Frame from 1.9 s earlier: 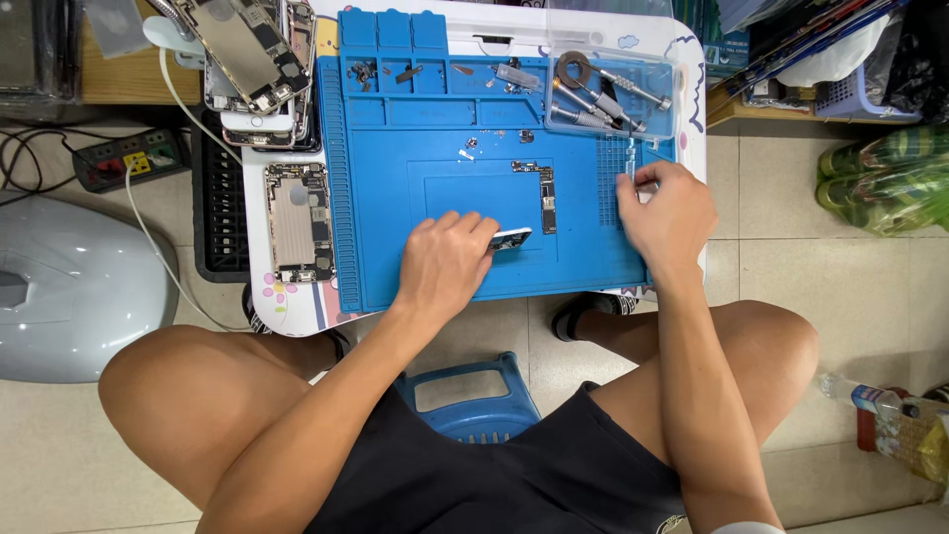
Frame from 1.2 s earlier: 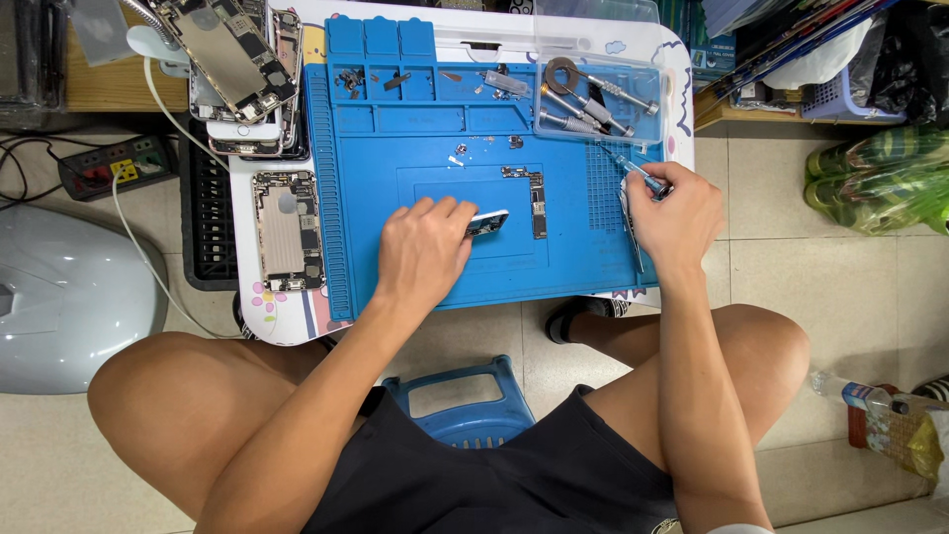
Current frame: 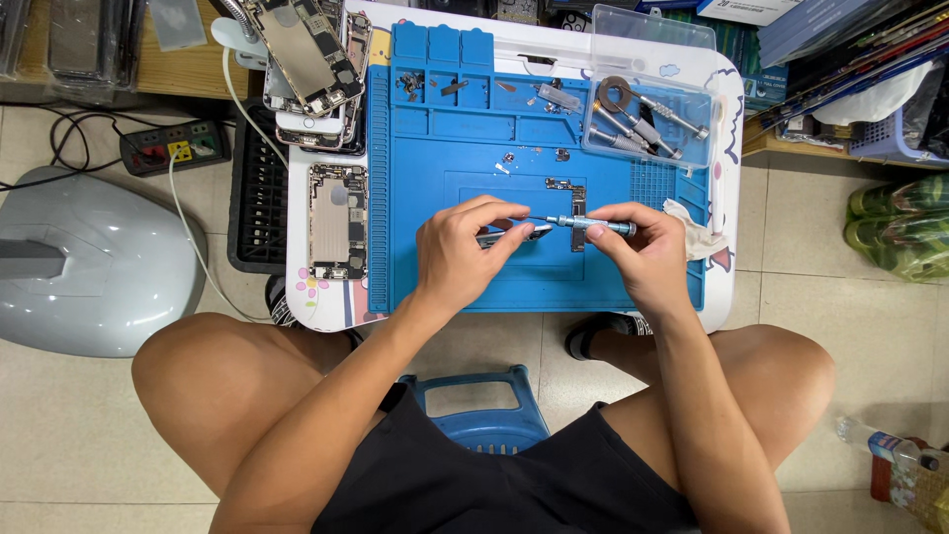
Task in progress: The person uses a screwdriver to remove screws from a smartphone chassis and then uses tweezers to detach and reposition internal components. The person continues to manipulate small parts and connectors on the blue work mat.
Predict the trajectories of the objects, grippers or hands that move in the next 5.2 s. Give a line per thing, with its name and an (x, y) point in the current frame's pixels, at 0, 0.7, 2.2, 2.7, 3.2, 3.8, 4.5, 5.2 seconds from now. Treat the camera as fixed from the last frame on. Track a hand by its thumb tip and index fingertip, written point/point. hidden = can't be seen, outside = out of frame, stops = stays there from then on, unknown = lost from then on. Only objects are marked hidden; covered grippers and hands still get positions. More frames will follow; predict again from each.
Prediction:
light blue precision screwdriver: (584, 223) (627, 220) (789, 202) (595, 217) (594, 221) (584, 223) (852, 219) (593, 228)
white smartphone chassis: (504, 234) (509, 235) (523, 241) (517, 241) (544, 243) (532, 244) (510, 246) (525, 244)
left hand: (527, 226)/(529, 213) (531, 227)/(534, 224) (531, 230)/(541, 229) (528, 232)/(538, 229) (543, 232)/(553, 229) (532, 231)/(542, 227) (533, 227)/(535, 223) (530, 231)/(541, 230)
right hand: (586, 225)/(588, 215) (650, 189)/(625, 205) (808, 185)/(780, 189) (579, 205)/(565, 213) (567, 211)/(564, 216) (556, 213)/(553, 219) (875, 216)/(849, 211) (588, 212)/(575, 223)

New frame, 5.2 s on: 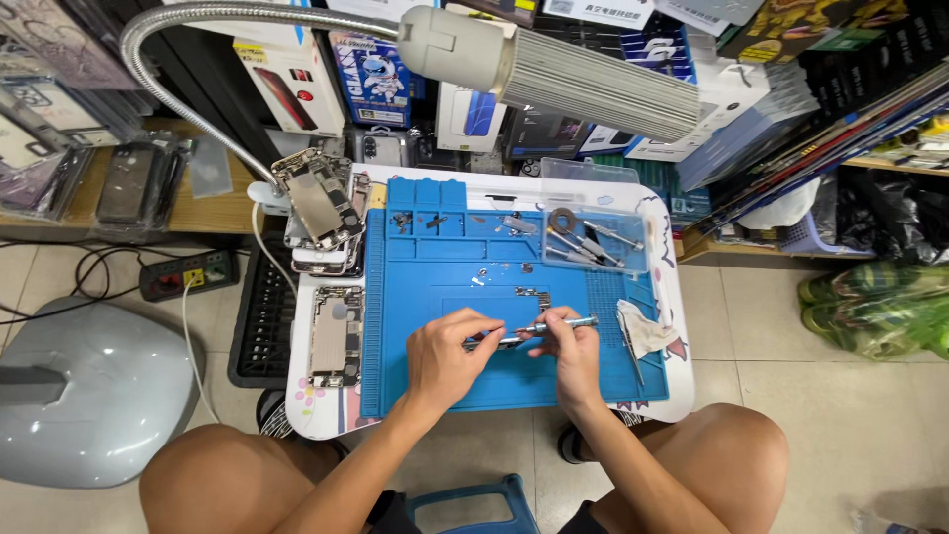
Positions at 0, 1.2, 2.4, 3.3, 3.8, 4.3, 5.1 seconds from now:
light blue precision screwdriver: (555, 325) (555, 322) (554, 324) (686, 302) (576, 319) (558, 323) (531, 344)
left hand: (497, 330)/(506, 328) (501, 330)/(507, 327) (501, 337)/(502, 324) (484, 369)/(497, 342) (479, 364)/(491, 346) (473, 334)/(492, 332) (470, 337)/(493, 331)
right hand: (548, 312)/(539, 322) (529, 314)/(530, 319) (532, 315)/(533, 322) (670, 287)/(661, 295) (582, 311)/(565, 312) (540, 321)/(544, 321) (510, 337)/(519, 344)

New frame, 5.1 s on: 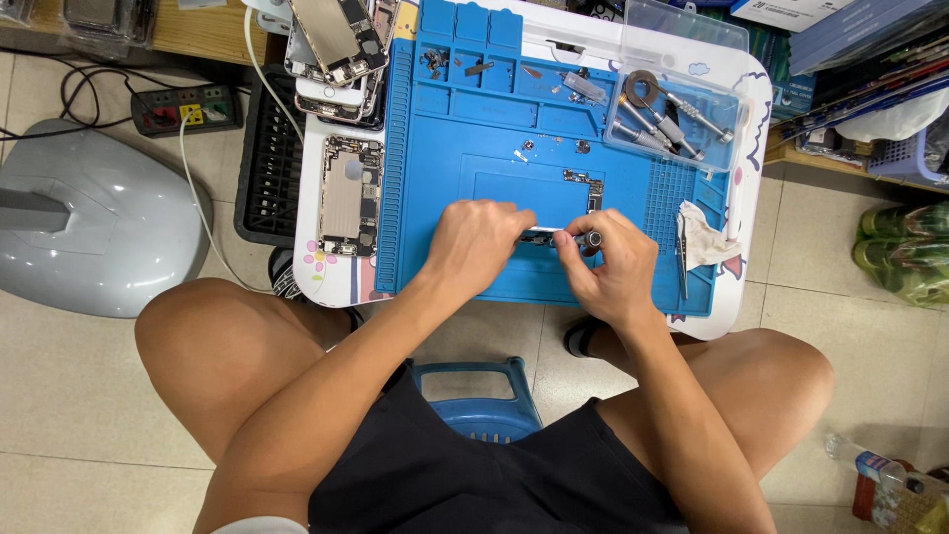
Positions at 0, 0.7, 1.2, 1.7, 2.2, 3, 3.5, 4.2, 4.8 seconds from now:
light blue precision screwdriver: (581, 240) (576, 239) (572, 239) (573, 238) (572, 238) (557, 230) (548, 224) (570, 233) (725, 214)
left hand: (505, 223)/(533, 219) (507, 220)/(533, 216) (507, 218)/(533, 216) (506, 218)/(530, 214) (505, 234)/(527, 225) (508, 240)/(518, 233) (507, 240)/(523, 222) (503, 229)/(530, 215) (498, 223)/(508, 236)
right hand: (558, 229)/(566, 239) (553, 228)/(559, 236) (550, 228)/(555, 236) (550, 228)/(554, 236) (553, 231)/(556, 237) (549, 229)/(550, 225) (550, 216)/(548, 213) (553, 225)/(554, 218) (736, 189)/(749, 184)

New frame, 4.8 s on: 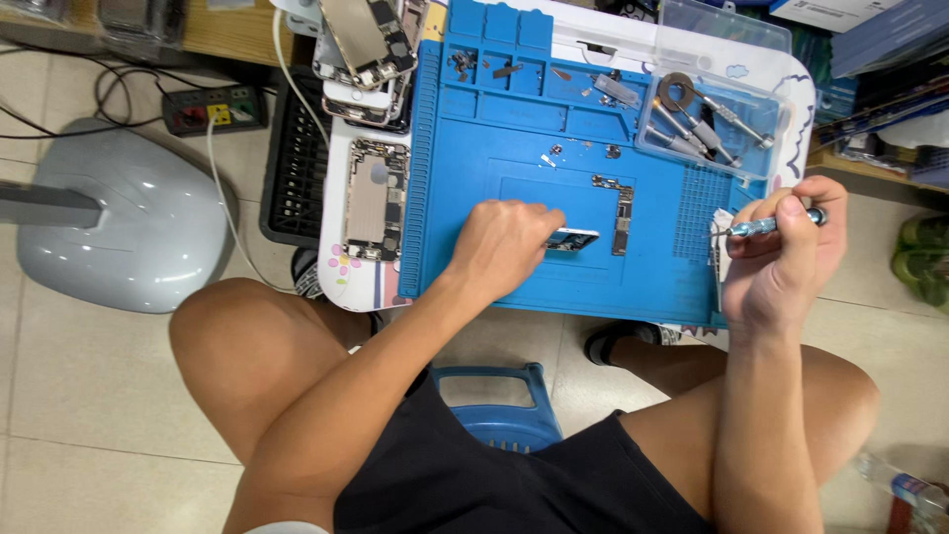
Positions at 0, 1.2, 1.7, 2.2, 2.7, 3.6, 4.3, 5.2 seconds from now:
light blue precision screwdriver: (771, 225) (602, 246) (603, 245) (604, 246) (604, 246) (600, 248) (610, 267) (669, 235)
left hand: (524, 229)/(534, 242) (528, 237)/(558, 220) (530, 238)/(558, 222) (528, 237)/(558, 222) (528, 235)/(556, 224) (529, 238)/(557, 222) (530, 236)/(558, 215) (564, 260)/(573, 227)
right hand: (785, 199)/(798, 193) (583, 232)/(591, 241) (583, 233)/(590, 240) (582, 234)/(590, 241) (583, 234)/(591, 242) (581, 236)/(587, 243) (596, 254)/(606, 266) (685, 218)/(694, 213)

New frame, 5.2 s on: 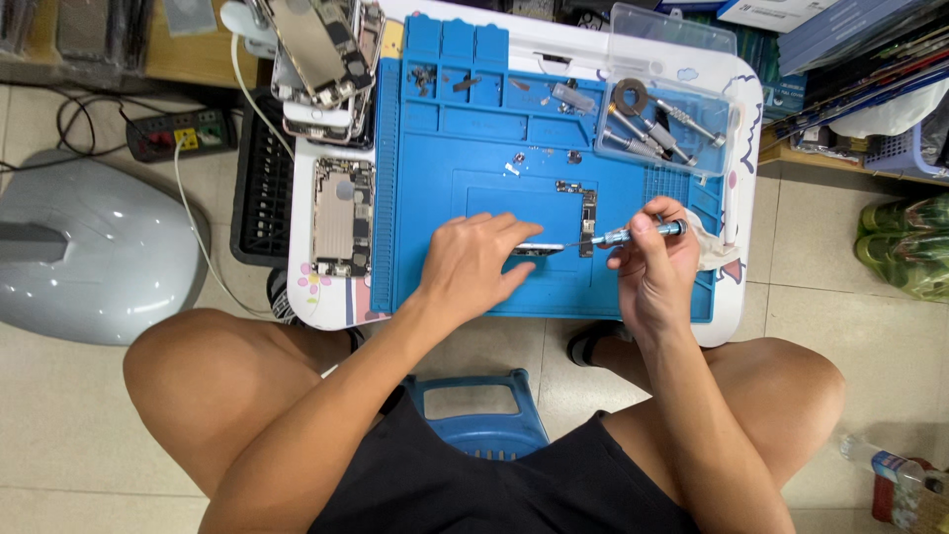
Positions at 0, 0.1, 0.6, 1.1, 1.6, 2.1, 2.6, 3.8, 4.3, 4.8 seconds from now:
light blue precision screwdriver: (629, 234) (623, 231) (599, 225) (645, 222) (609, 236) (602, 233) (598, 232) (573, 250) stops
left hand: (529, 265)/(535, 232) (540, 261)/(545, 226) (539, 241)/(544, 226) (532, 234)/(539, 227) (534, 236)/(539, 228) (531, 238)/(539, 230) (532, 249)/(537, 219) (500, 248)/(503, 251) stops
right hand: (642, 217)/(651, 211) (641, 214)/(639, 214) (622, 211)/(608, 220) (643, 205)/(648, 207) (590, 223)/(588, 228) (587, 220)/(583, 228) (592, 220)/(586, 227) (549, 235)/(561, 251) stops

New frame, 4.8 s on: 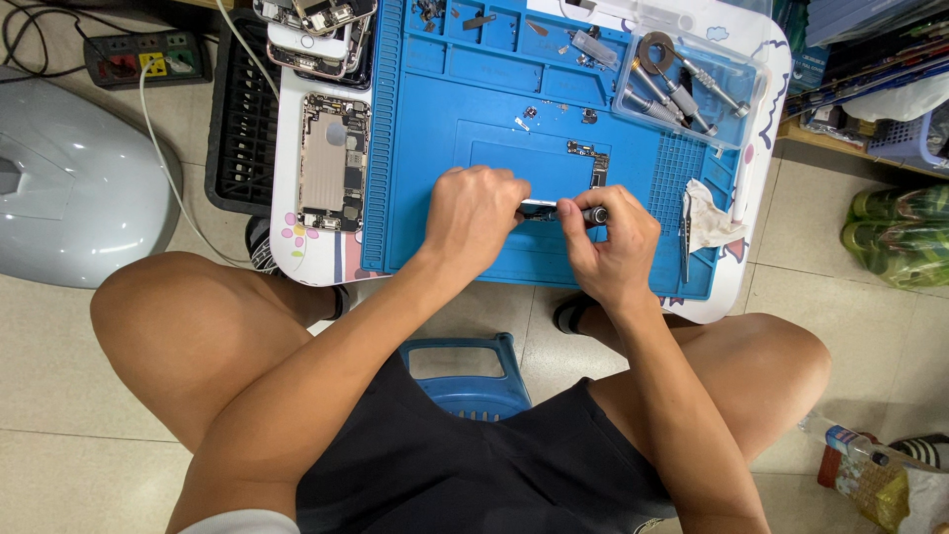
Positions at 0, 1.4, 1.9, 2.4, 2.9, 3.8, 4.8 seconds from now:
right hand: (564, 195)/(573, 215) (602, 212)/(584, 222) (601, 211)/(585, 221) (605, 210)/(587, 221) (599, 188)/(602, 211) (559, 189)/(568, 213) (557, 187)/(568, 211)

